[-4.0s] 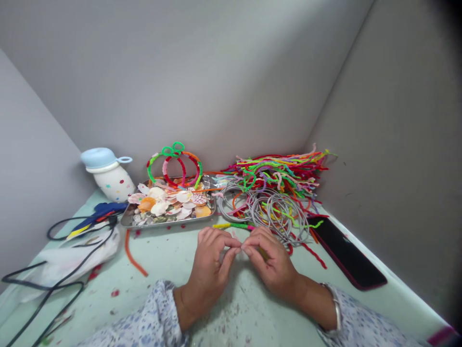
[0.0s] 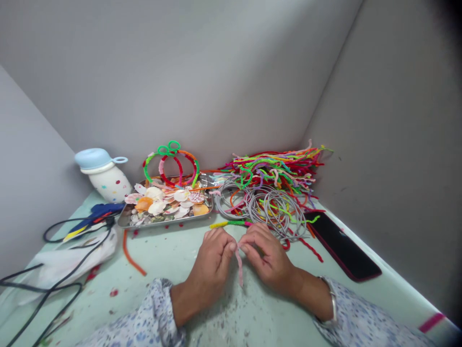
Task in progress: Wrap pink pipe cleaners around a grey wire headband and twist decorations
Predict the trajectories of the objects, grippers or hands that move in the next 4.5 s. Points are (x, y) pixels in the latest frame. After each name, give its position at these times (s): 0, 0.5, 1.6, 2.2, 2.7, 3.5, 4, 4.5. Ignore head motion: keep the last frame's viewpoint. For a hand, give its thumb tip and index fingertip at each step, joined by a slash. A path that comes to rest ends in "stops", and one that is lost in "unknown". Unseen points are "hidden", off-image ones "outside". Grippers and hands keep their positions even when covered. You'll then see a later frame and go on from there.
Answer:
light pink pipe cleaner: (240, 264) (240, 261) (241, 261) (243, 262) (243, 262) (242, 256) (238, 250) (237, 242)
left hand: (234, 242)/(236, 254) (233, 241)/(234, 254) (236, 247)/(237, 243) (238, 246)/(237, 244) (239, 247)/(237, 245) (238, 248)/(236, 249) stops

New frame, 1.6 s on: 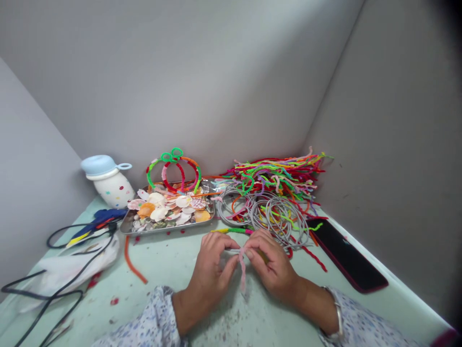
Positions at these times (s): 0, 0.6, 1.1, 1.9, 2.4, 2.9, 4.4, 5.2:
light pink pipe cleaner: (243, 270) (245, 270) (245, 271) (244, 264) (240, 258) (239, 249) (237, 247) (238, 244)
left hand: (238, 254)/(239, 251) (240, 254)/(239, 252) (241, 255)/(239, 253) (240, 256)/(238, 257) (242, 258)/(238, 259) stops
right hand: (249, 250)/(245, 254) (248, 251)/(242, 250) (248, 252)/(246, 255) (248, 253)/(246, 258) (249, 257)/(244, 259) stops

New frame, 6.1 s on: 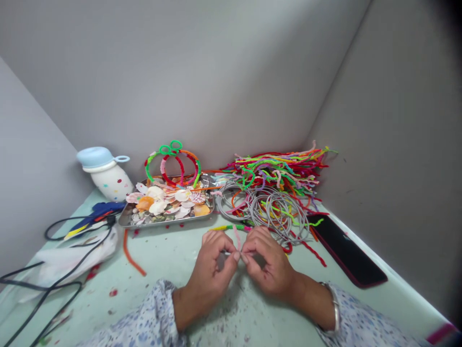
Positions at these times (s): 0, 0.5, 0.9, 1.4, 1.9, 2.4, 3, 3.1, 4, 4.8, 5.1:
left hand: (236, 253)/(235, 260) (238, 252)/(238, 254) (235, 252)/(241, 252) (236, 248)/(241, 247) (237, 248)/(241, 246) (236, 247)/(241, 245) (235, 247)/(242, 246) (235, 247)/(242, 246) (236, 247)/(241, 245) (236, 248)/(240, 246) (236, 247)/(239, 249)
right hand: (246, 256)/(246, 259) (246, 250)/(246, 253) stops

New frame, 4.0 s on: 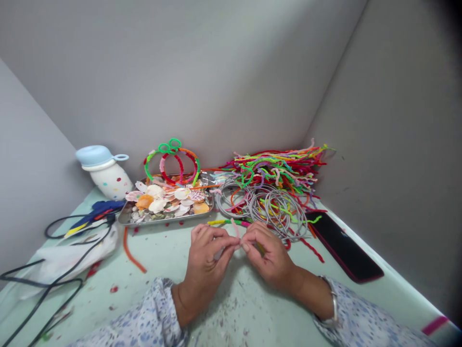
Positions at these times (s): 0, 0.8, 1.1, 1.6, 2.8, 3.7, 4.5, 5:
light pink pipe cleaner: (238, 232) (238, 236) (240, 243) (240, 244) (237, 253) (237, 254) (237, 261) (237, 261)
left hand: (235, 244)/(240, 241) (235, 244)/(239, 242) (235, 243)/(238, 245) (235, 244)/(238, 245) (235, 246)/(237, 258) (237, 242)/(236, 260) (236, 243)/(235, 258) (239, 244)/(234, 266)

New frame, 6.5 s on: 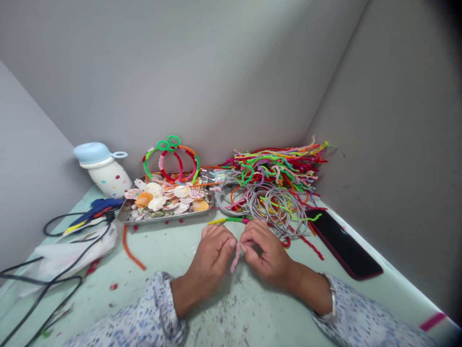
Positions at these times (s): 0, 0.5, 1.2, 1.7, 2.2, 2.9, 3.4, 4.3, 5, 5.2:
light pink pipe cleaner: (237, 255) (238, 254) (238, 252) (238, 250) (239, 248) (240, 244) (236, 241) stops
left hand: (234, 238)/(235, 256) (233, 242)/(238, 248) (240, 245)/(237, 243) (239, 245)/(236, 245) (239, 245)/(235, 248) (240, 245)/(236, 247) (237, 244)/(234, 250) (236, 241)/(235, 250) (237, 244)/(236, 250) (238, 247)/(236, 250)

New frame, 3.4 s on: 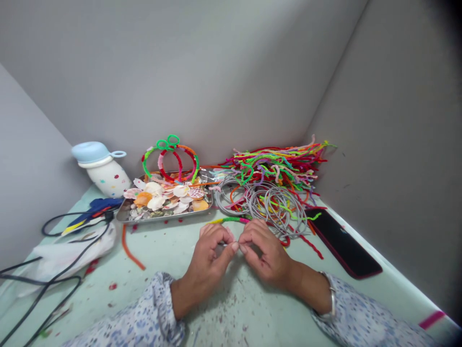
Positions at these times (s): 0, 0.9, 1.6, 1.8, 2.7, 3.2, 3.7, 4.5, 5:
left hand: (237, 243)/(234, 250) (236, 241)/(235, 250) (237, 244)/(236, 250) (238, 246)/(236, 250) (237, 245)/(235, 250) (232, 241)/(234, 238) (236, 242)/(240, 241) stops

